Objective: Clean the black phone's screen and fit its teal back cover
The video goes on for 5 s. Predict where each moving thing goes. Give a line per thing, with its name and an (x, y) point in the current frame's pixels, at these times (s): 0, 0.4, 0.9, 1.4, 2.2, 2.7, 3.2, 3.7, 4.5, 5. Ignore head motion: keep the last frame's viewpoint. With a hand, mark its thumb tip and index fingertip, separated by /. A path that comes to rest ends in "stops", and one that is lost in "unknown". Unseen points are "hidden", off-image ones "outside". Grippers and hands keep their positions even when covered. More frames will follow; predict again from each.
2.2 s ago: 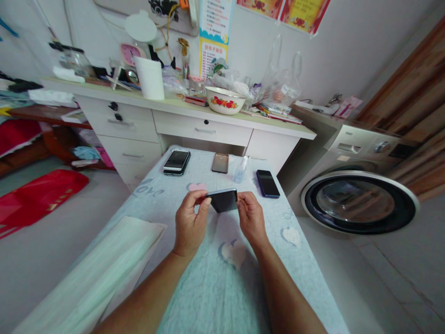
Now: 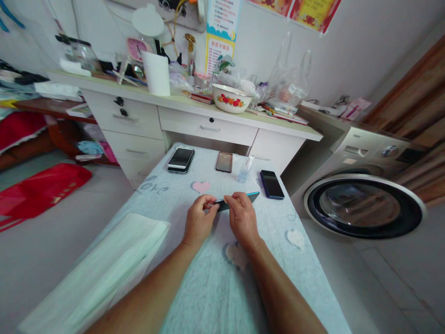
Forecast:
left hand: (217, 205)/(215, 202) (217, 206)/(217, 204) (217, 205)/(216, 202) (217, 206)/(216, 203) (212, 203)/(211, 199) (211, 201)/(211, 197) (213, 201)/(213, 197) (218, 198)/(218, 193) stops
right hand: (232, 203)/(222, 198) (224, 205)/(215, 201) (241, 200)/(233, 196) (225, 205)/(217, 201) (240, 199)/(233, 196) (236, 197)/(229, 198) (227, 200)/(219, 196) (234, 197)/(226, 192) (237, 196)/(229, 193) (225, 198)/(218, 195)

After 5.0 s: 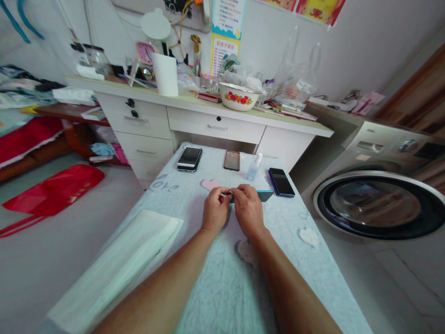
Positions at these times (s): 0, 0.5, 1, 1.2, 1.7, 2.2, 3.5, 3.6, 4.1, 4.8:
right hand: (236, 195)/(229, 192) (256, 192)/(248, 189) (261, 190)/(254, 188) (257, 191)/(249, 189) (241, 194)/(235, 194) (249, 192)/(244, 191) (250, 193)/(243, 191) (250, 192)/(244, 191) (237, 195)/(229, 192) (250, 194)/(242, 191)

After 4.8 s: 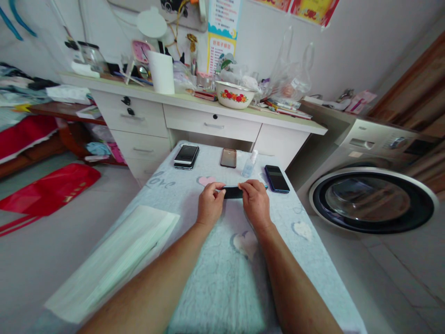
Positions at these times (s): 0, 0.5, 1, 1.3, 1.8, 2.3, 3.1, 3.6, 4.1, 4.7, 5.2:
right hand: (245, 189)/(238, 186) (255, 186)/(248, 184) (249, 187)/(242, 185) (238, 189)/(230, 186) (231, 191)/(223, 188) (242, 189)/(235, 187) (240, 189)/(232, 187) (247, 187)/(240, 185) (250, 186)/(244, 185) (252, 186)/(245, 184) (246, 187)/(239, 185)

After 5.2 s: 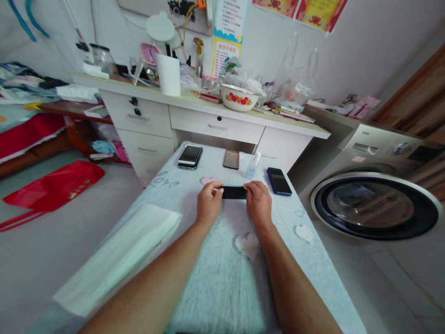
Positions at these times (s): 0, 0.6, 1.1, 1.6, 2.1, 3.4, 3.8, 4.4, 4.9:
right hand: (249, 189)/(242, 187) (249, 188)/(243, 186) (253, 188)/(247, 186) (242, 190)/(234, 187) (240, 190)/(233, 187) (240, 190)/(232, 187) (248, 188)/(241, 186) (240, 190)/(233, 187) (234, 191)/(226, 187)

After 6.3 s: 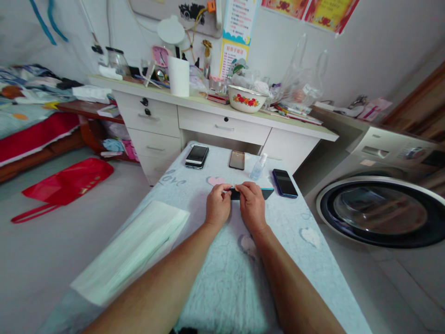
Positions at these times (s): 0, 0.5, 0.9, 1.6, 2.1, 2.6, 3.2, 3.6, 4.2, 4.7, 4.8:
right hand: (242, 191)/(234, 187) (239, 192)/(230, 188) (245, 191)/(236, 187) (238, 192)/(230, 187) (243, 190)/(236, 187) (239, 191)/(231, 187) (247, 190)/(239, 187) (245, 191)/(236, 187) (244, 191)/(236, 187) (252, 190)/(244, 188) (255, 190)/(247, 187)

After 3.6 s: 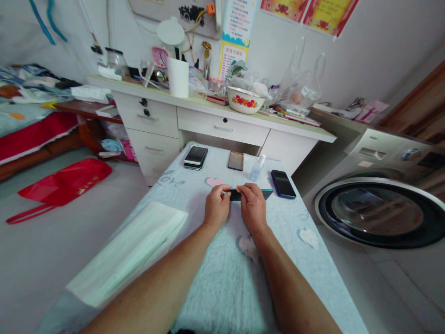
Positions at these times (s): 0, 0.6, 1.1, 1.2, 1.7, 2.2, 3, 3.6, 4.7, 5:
right hand: (244, 192)/(236, 188) (243, 192)/(235, 188) (252, 191)/(244, 189) (254, 191)/(246, 188) (255, 192)/(247, 188) (241, 192)/(233, 188) (243, 192)/(235, 188) (256, 190)/(248, 187) (258, 190)/(251, 187) (254, 191)/(246, 187)

